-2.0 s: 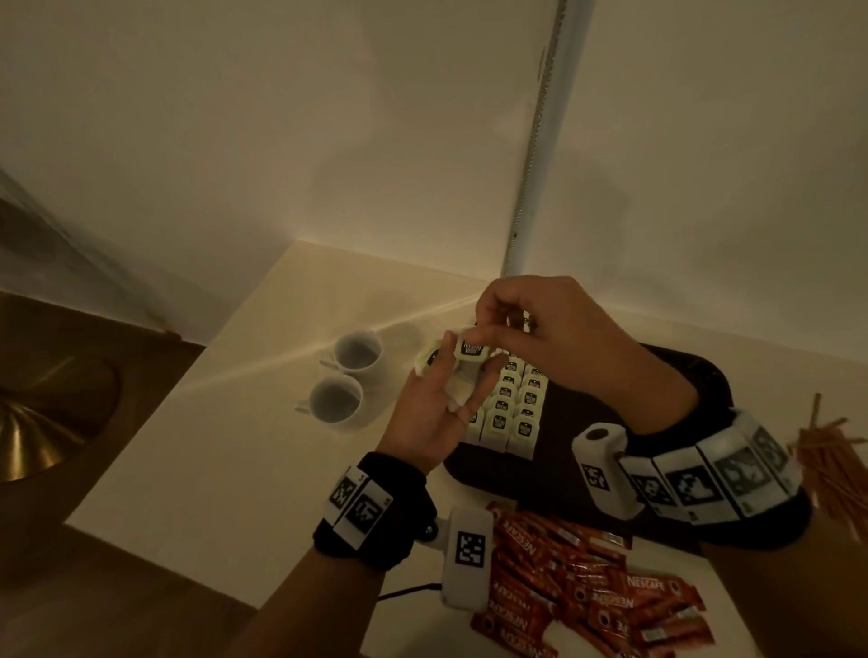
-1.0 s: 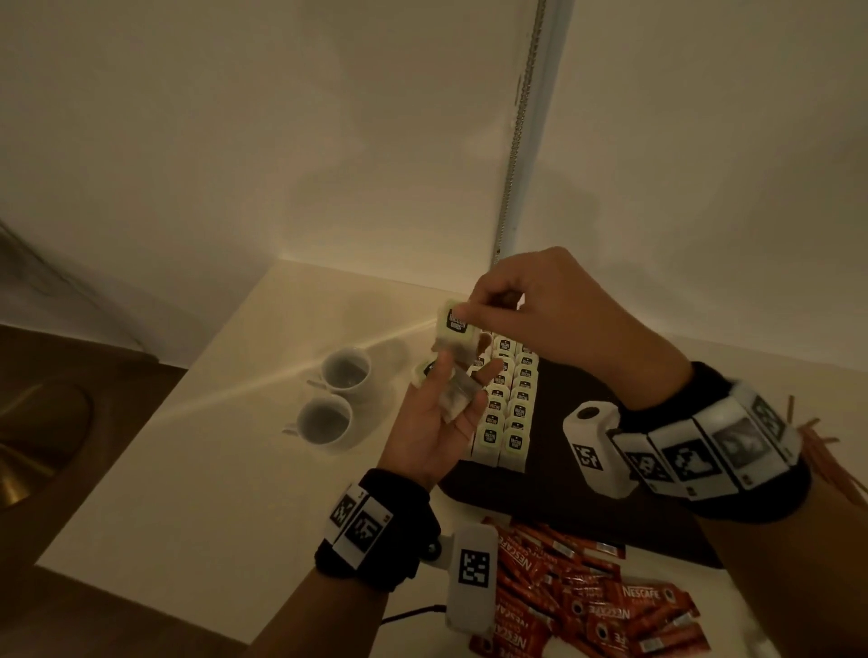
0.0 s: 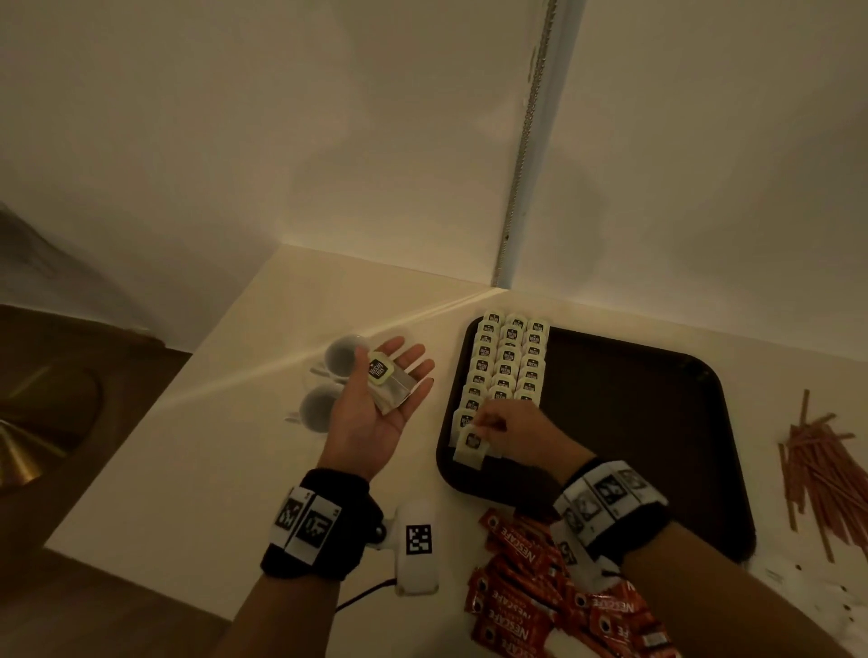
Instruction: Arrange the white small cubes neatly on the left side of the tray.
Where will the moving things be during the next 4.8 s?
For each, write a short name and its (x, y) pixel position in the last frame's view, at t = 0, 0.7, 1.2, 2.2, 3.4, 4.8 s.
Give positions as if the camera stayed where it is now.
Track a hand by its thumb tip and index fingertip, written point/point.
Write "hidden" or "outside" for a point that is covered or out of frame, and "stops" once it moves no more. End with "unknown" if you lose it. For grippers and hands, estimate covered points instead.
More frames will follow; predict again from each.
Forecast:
small white tea bag: (387, 380) (392, 393) (441, 379) (490, 325) (477, 326) (491, 453)
small white tea bag: hidden hidden (418, 387) (440, 349) (435, 364) (396, 396)
left hand: (361, 346)/(403, 341) (354, 353)/(412, 355) (402, 333)/(460, 352) (466, 324)/(482, 313) (474, 349)/(479, 331) (361, 351)/(421, 359)
right hand: (479, 427)/(472, 424) (473, 418)/(471, 414) (431, 377)/(433, 352) (446, 299)/(467, 289) (462, 299)/(483, 290) (487, 408)/(491, 402)

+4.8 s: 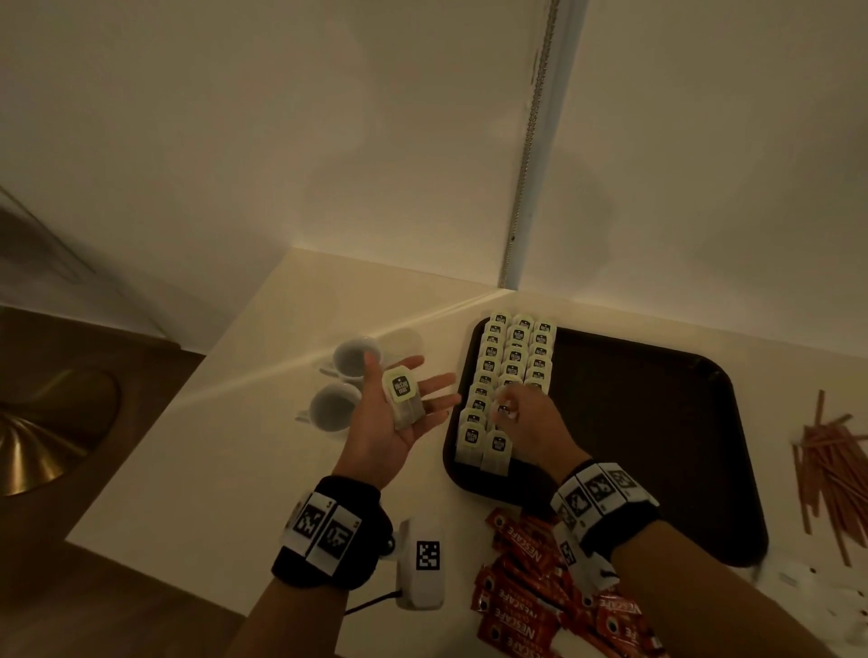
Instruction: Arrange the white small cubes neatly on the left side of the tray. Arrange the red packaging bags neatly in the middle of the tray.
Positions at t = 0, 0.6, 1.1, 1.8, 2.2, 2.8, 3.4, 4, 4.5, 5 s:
small white tea bag: (403, 395) (488, 328) (493, 333) (521, 368) (535, 467) (524, 459) stops
bunch of red Nescafe sachets: (521, 574) (521, 574) (521, 574) (521, 574) (521, 574) (521, 574) (527, 598) (530, 563) (590, 450) (607, 335)
left hand: (368, 350)/(427, 358) (468, 324)/(488, 310) (495, 321)/(515, 315) (463, 388)/(467, 367) (377, 506)/(387, 500) (352, 523)/(365, 520) (350, 527)/(363, 526) (370, 529)/(384, 525) (549, 433)/(537, 396) (601, 337)/(621, 340)
right hand: (493, 407)/(497, 401) (460, 308)/(465, 298) (462, 301)/(482, 295) (526, 351)/(526, 344) (542, 452)/(539, 446) (534, 440)/(532, 437) (508, 634)/(518, 516) (509, 569)/(500, 515) (542, 458)/(551, 404) (588, 367)/(597, 311)

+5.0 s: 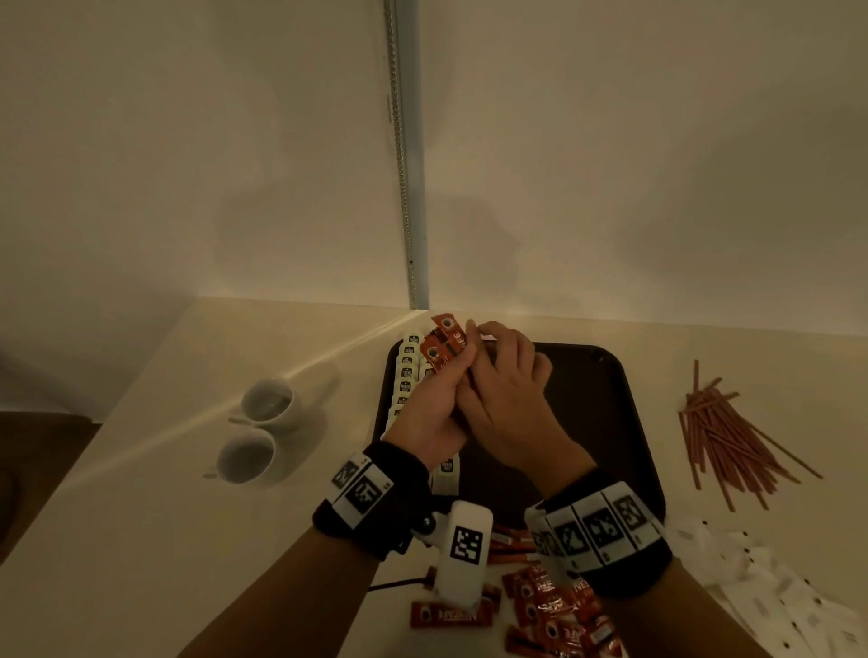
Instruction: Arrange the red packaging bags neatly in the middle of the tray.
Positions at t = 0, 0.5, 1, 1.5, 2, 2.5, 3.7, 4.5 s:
bunch of red Nescafe sachets: (445, 345) (467, 428) (482, 431) (470, 426) (444, 387) (432, 387) (434, 371) (404, 384)
red Nescafe sachet: hidden hidden hidden hidden hidden (474, 349) (481, 324) (495, 336)
left hand: (473, 346)/(495, 345) (486, 386)/(501, 388) (496, 386)/(510, 391) (493, 397)/(500, 385) (468, 372)/(467, 364) (452, 376)/(449, 363) (450, 363)/(447, 359) (414, 371)/(419, 379)
right hand: (460, 375)/(468, 322) (472, 500)/(423, 350) (475, 482)/(435, 371) (478, 488)/(434, 359) (467, 395)/(458, 358) (495, 370)/(491, 357) (503, 356)/(495, 344) (515, 354)/(523, 349)

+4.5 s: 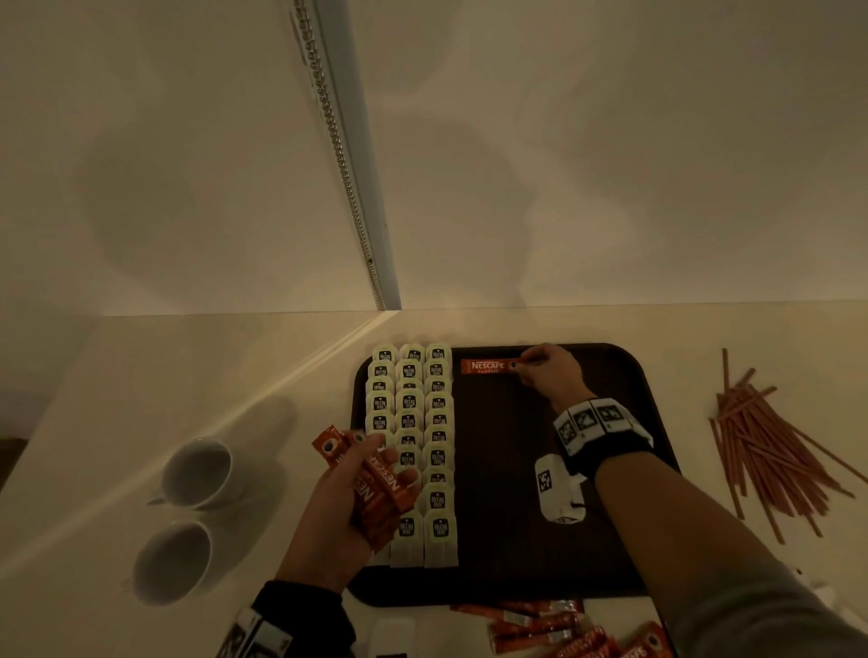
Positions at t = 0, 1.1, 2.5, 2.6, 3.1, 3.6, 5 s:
bunch of red Nescafe sachets: (372, 486) (404, 428) (372, 461) (372, 467) (368, 474) (372, 472) (393, 435)
red Nescafe sachet: (491, 366) (474, 381) stops
red Nescafe sachet: hidden (418, 425) (498, 355) (506, 368) (483, 372) (484, 376) hidden
red Nescafe sachet: hidden hidden hidden hidden hidden (383, 445) (413, 373)
left hand: (386, 438)/(395, 446) (416, 391)/(426, 386) (392, 418)/(399, 422) (393, 426)/(401, 432) (387, 435)/(399, 442) (383, 445)/(398, 437) (385, 376)/(395, 371)
right hand: (513, 366)/(521, 358) (420, 407)/(400, 357) (536, 358)/(531, 350) (539, 369)/(538, 361) (509, 369)/(513, 363) (510, 367)/(522, 362) (422, 375)/(418, 369)

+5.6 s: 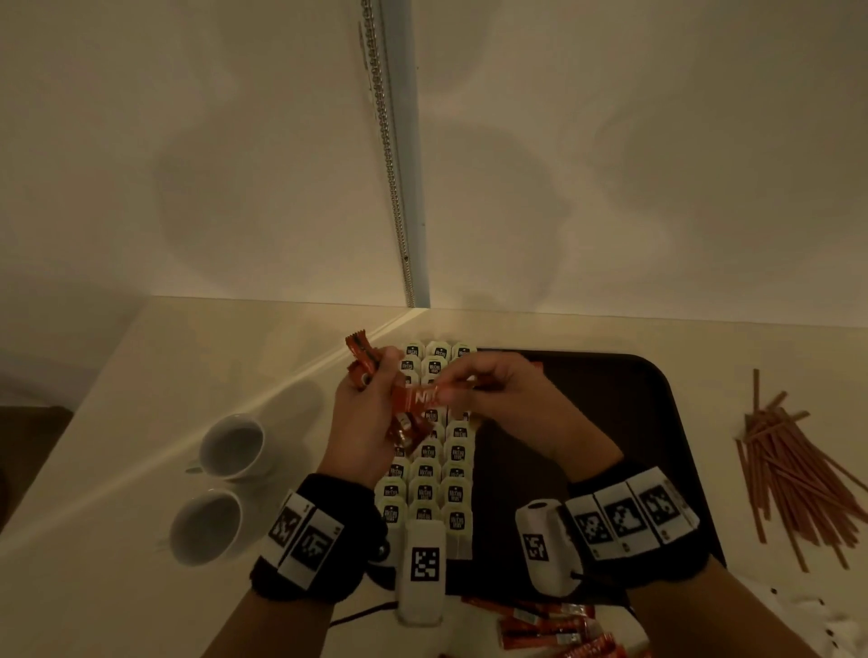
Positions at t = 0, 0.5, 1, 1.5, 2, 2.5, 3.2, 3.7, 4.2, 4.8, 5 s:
bunch of red Nescafe sachets: (396, 404) (403, 379) (395, 386) (399, 401) (384, 425) (381, 428) (417, 397) (411, 415) (426, 433) (426, 392) (422, 391)
red Nescafe sachet: (423, 397) (472, 359) (453, 356) (479, 348) (511, 383) (508, 381) hidden hidden (510, 380) stops
red Nescafe sachet: hidden hidden hidden hidden hidden hidden (449, 391) (472, 415) (478, 451) (482, 414) (474, 417)
left hand: (395, 347)/(408, 360) (444, 361)/(441, 358) (421, 352)/(426, 352) (412, 359)/(421, 366) (400, 394)/(397, 403) (392, 400)/(395, 399) (441, 382)/(443, 375) (435, 394)/(442, 386) (455, 416)/(463, 405) (464, 400)/(457, 400) (458, 400)/(454, 398)
right hand: (443, 396)/(435, 390) (459, 366)/(459, 357) (490, 353)/(485, 346) (517, 345)/(510, 339) (542, 381)/(542, 376) (539, 379)/(539, 376) (454, 399)/(456, 388) (466, 437)/(466, 427) (475, 432)/(459, 413) (490, 420)/(486, 401) (488, 418)/(484, 403)

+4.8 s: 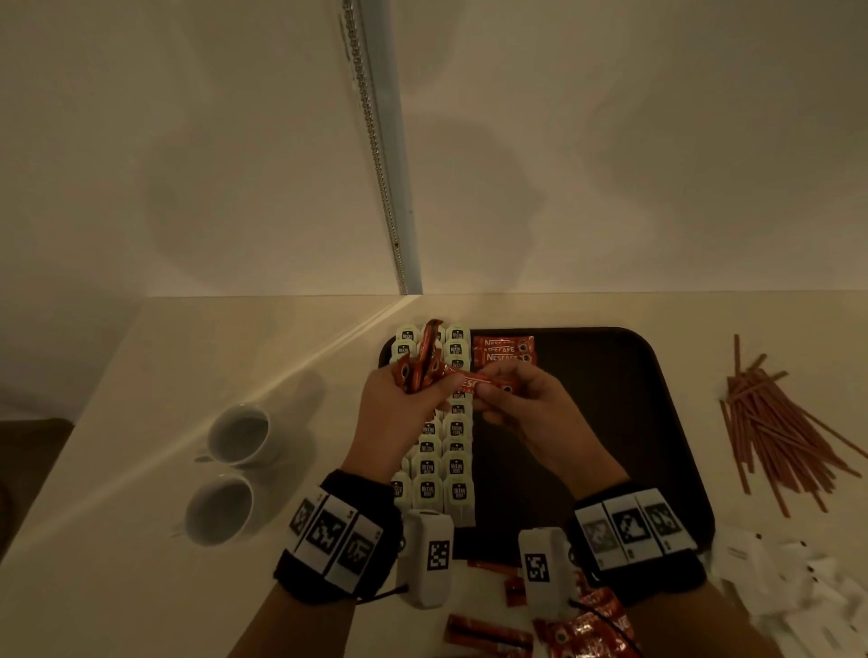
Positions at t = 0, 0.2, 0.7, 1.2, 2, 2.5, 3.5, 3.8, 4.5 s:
bunch of red Nescafe sachets: (422, 365) (418, 364) (388, 385) (376, 395) (405, 386) (419, 378) (401, 357) (405, 357) (363, 383)
red Nescafe sachet: (476, 383) (469, 386) (492, 360) (502, 364) (502, 361) hidden hidden hidden (503, 363)
red Nescafe sachet: hidden hidden hidden hidden (422, 384) (459, 378) (455, 369) (453, 378) (511, 377)
left hand: (458, 370)/(452, 371) (453, 371)/(449, 370) (418, 368)/(418, 386) (401, 375)/(395, 396) (423, 375)/(430, 376) (453, 382)/(450, 381) (440, 366)/(429, 363) (437, 358)/(427, 361) (388, 381)/(378, 403)
right hand: (484, 387)/(480, 371) (482, 386)/(478, 373) (527, 364)/(517, 353) (527, 361)/(528, 352) (526, 344)/(534, 337) (476, 348)/(472, 347) (484, 365)/(477, 353) (481, 384)/(473, 372) (538, 376)/(537, 367)

